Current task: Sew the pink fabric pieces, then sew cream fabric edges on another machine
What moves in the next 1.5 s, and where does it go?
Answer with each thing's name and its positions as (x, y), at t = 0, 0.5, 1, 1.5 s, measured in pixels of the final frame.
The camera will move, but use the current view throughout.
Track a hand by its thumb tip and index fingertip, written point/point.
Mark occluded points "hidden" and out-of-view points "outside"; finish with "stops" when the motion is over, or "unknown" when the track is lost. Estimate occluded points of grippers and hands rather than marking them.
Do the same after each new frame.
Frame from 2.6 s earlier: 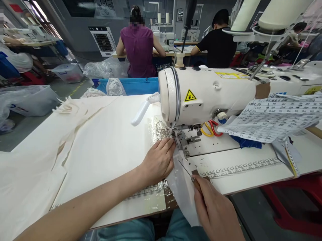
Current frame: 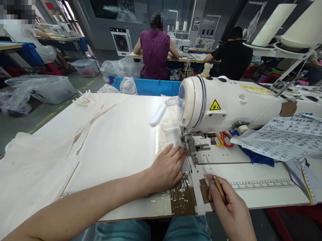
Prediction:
sheer pale fabric piece: (174, 139) (173, 137) (172, 133) (171, 132)
wooden-handled awl: (217, 183) (217, 183) (213, 184) (190, 178)
left hand: (184, 168)/(187, 154) (184, 169)/(187, 154) (183, 163)/(186, 150) (180, 160)/(185, 148)
right hand: (211, 182)/(206, 178) (210, 183)/(206, 177) (208, 184)/(206, 173) (186, 171)/(182, 163)

